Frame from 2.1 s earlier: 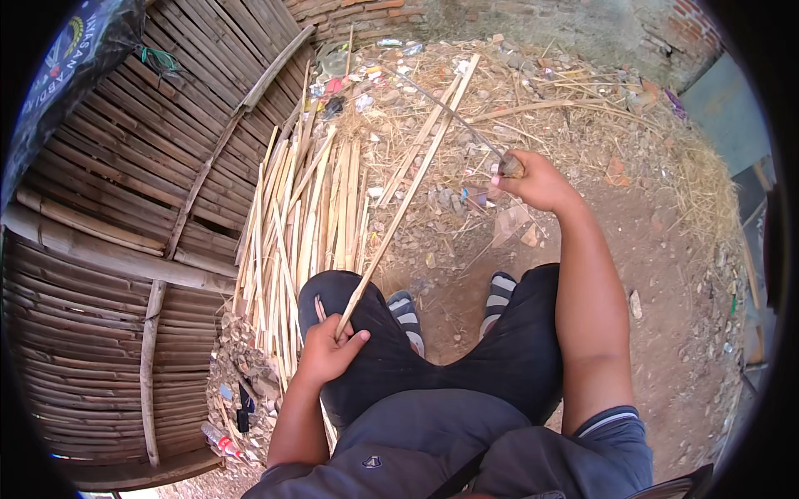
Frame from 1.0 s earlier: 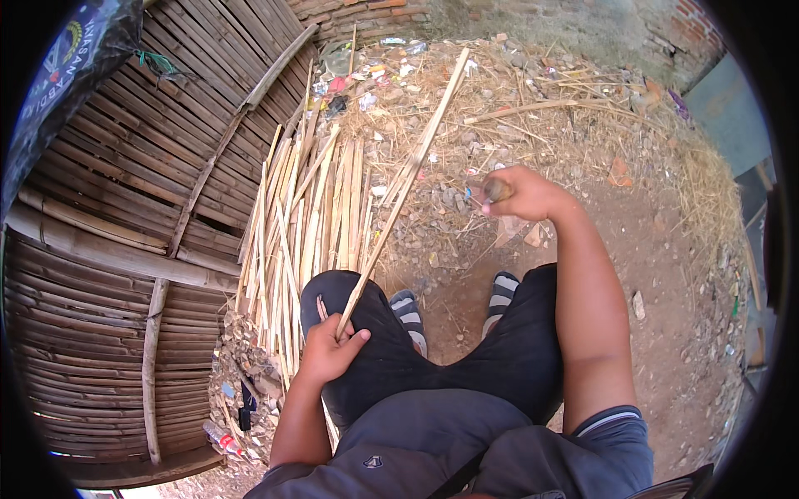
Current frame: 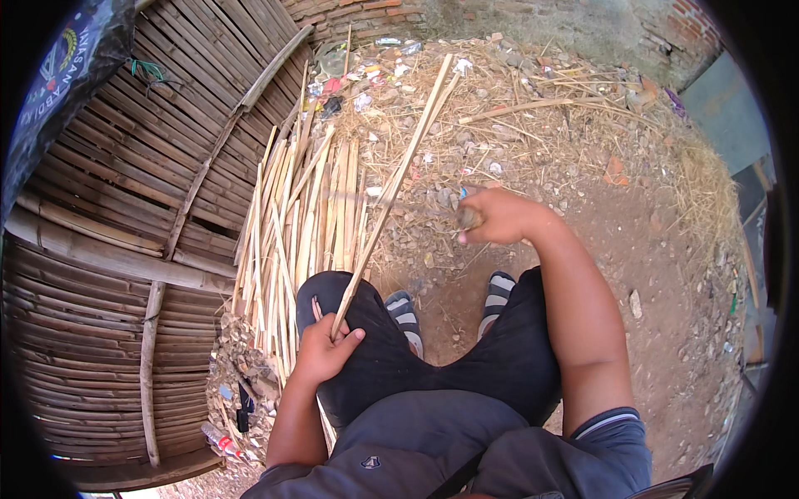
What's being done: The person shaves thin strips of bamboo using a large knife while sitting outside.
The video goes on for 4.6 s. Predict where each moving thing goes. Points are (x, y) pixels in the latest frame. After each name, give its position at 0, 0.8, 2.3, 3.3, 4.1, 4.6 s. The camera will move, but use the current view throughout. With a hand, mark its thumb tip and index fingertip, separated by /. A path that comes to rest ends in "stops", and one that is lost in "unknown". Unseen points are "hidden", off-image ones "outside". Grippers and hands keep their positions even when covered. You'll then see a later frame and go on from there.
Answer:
long thin bamboo strip: (392, 195) (392, 189) (405, 197) (394, 187) (409, 193) (399, 187)
large knife with wooden handle: (404, 205) (403, 210) (444, 140) (414, 187) (452, 123) (422, 172)
right hand: (463, 242)/(463, 222) (461, 239)/(460, 216) (483, 199)/(487, 182) (470, 227)/(470, 207) (490, 183)/(499, 169) (477, 213)/(480, 192)

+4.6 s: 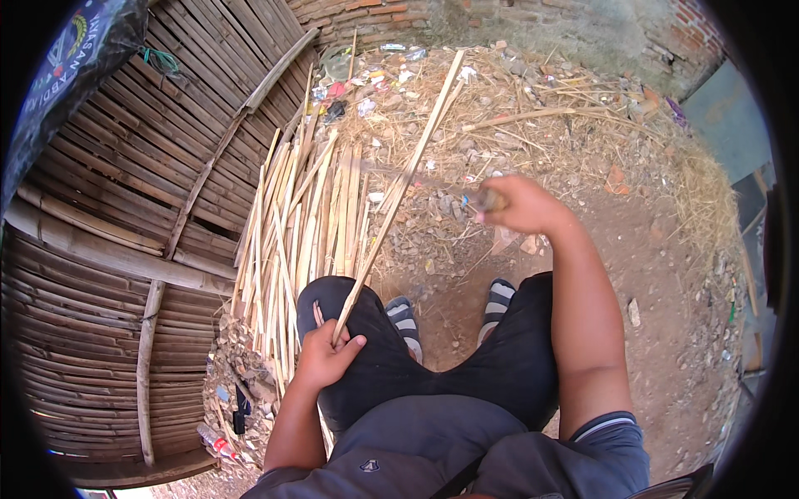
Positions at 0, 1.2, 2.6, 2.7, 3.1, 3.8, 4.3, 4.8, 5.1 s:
long thin bamboo strip: (402, 193) (413, 201) (402, 201) (405, 202) (403, 201) (408, 204) (393, 193) (394, 197) (368, 190)
large knife with wooden handle: (426, 180) (392, 256) (401, 220) (435, 163) (397, 227) (403, 224) (454, 155) (460, 141) (396, 236)
right hand: (479, 222)/(483, 201) (455, 271)/(455, 249) (462, 249)/(463, 225) (477, 209)/(484, 189) (459, 258)/(457, 233) (463, 258)/(463, 236) (492, 215)/(498, 201) (496, 207)/(501, 193) (463, 265)/(462, 240)

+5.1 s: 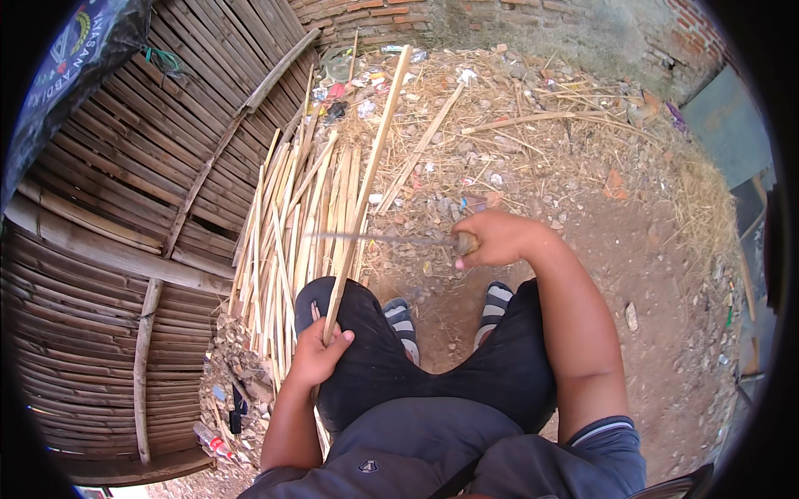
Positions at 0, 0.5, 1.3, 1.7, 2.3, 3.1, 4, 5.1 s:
long thin bamboo strip: (367, 192) (382, 196) (409, 214) (407, 213) (402, 209) (406, 220) (403, 211) (401, 212)
large knife with wooden handle: (395, 238) (424, 189) (390, 263) (439, 179) (437, 173) (397, 243) (395, 240) (423, 195)
left hand: (351, 334)/(338, 342) (355, 341)/(338, 346) (356, 358)/(335, 360) (357, 352)/(337, 355) stops
right hand: (460, 268)/(460, 243) (474, 237)/(474, 215) (465, 279)/(461, 250) (483, 228)/(487, 205) (479, 222)/(485, 201) (459, 266)/(458, 242) (460, 261)/(458, 237) (474, 237)/(478, 214)

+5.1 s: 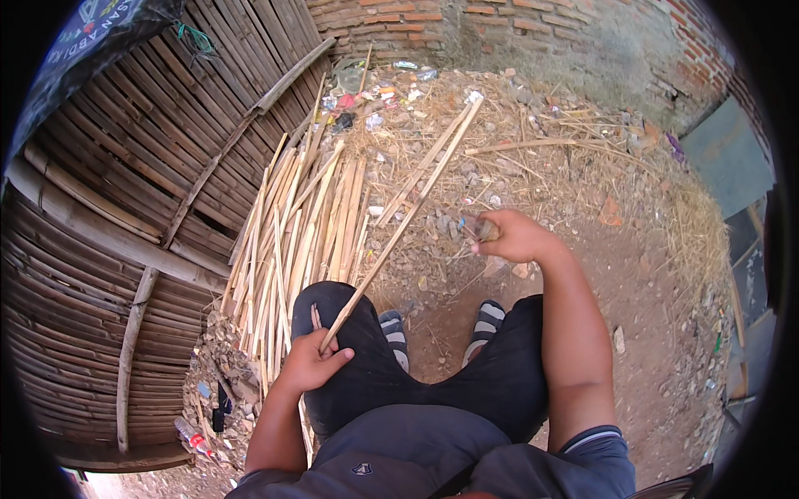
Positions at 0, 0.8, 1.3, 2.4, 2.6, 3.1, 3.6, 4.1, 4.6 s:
large knife with wooden handle: (427, 210) (408, 237) (461, 174) (392, 265) (456, 171) (380, 281) (399, 246) (461, 163) (420, 208)
right hand: (473, 253)/(478, 232) (461, 273)/(464, 252) (489, 229)/(498, 216) (458, 278)/(460, 260) (486, 233)/(494, 222) (446, 287)/(449, 265) (455, 275)/(458, 255) (486, 227)/(496, 213) (472, 247)/(480, 231)

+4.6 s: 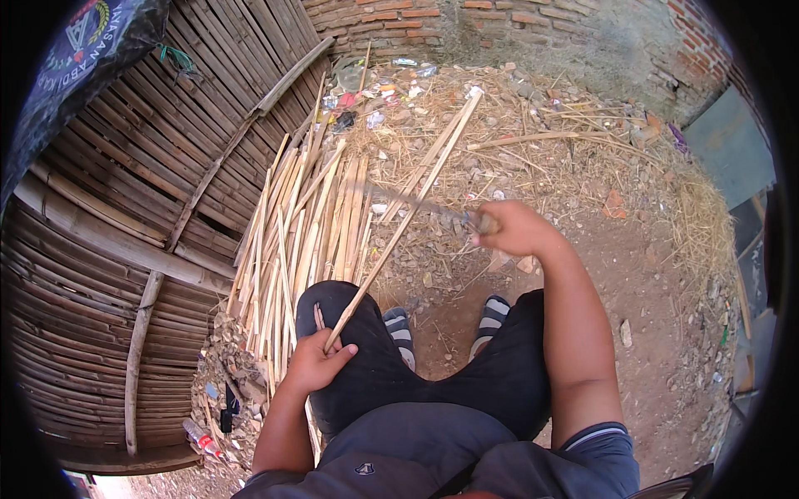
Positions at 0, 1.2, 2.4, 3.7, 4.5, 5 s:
large knife with wooden handle: (422, 205) (385, 271) (459, 168) (453, 161) (456, 157) (384, 277)
right hand: (475, 243)/(483, 226) (454, 286)/(452, 260) (489, 222)/(500, 209) (483, 223)/(491, 209) (482, 220)/(490, 204) (452, 281)/(450, 259)

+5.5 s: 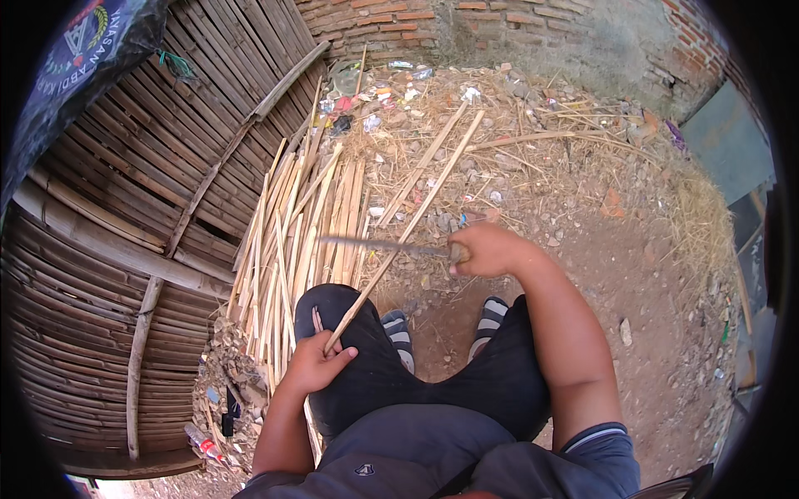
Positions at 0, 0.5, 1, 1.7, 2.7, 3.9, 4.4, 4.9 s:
long thin bamboo strip: (407, 231) (406, 227) (397, 221) (406, 226) (411, 229) (398, 225) stops
large knife with wooden handle: (396, 246) (445, 168) (393, 240) (382, 267) (471, 146) (365, 302) (432, 180) (410, 218)
right hand: (452, 272)/(454, 252) (477, 228)/(484, 216) (454, 265)/(458, 247) (447, 277)/(449, 255) (497, 210)/(507, 199) (435, 305)/(431, 281) (468, 230)/(475, 213) (466, 250)/(473, 232)

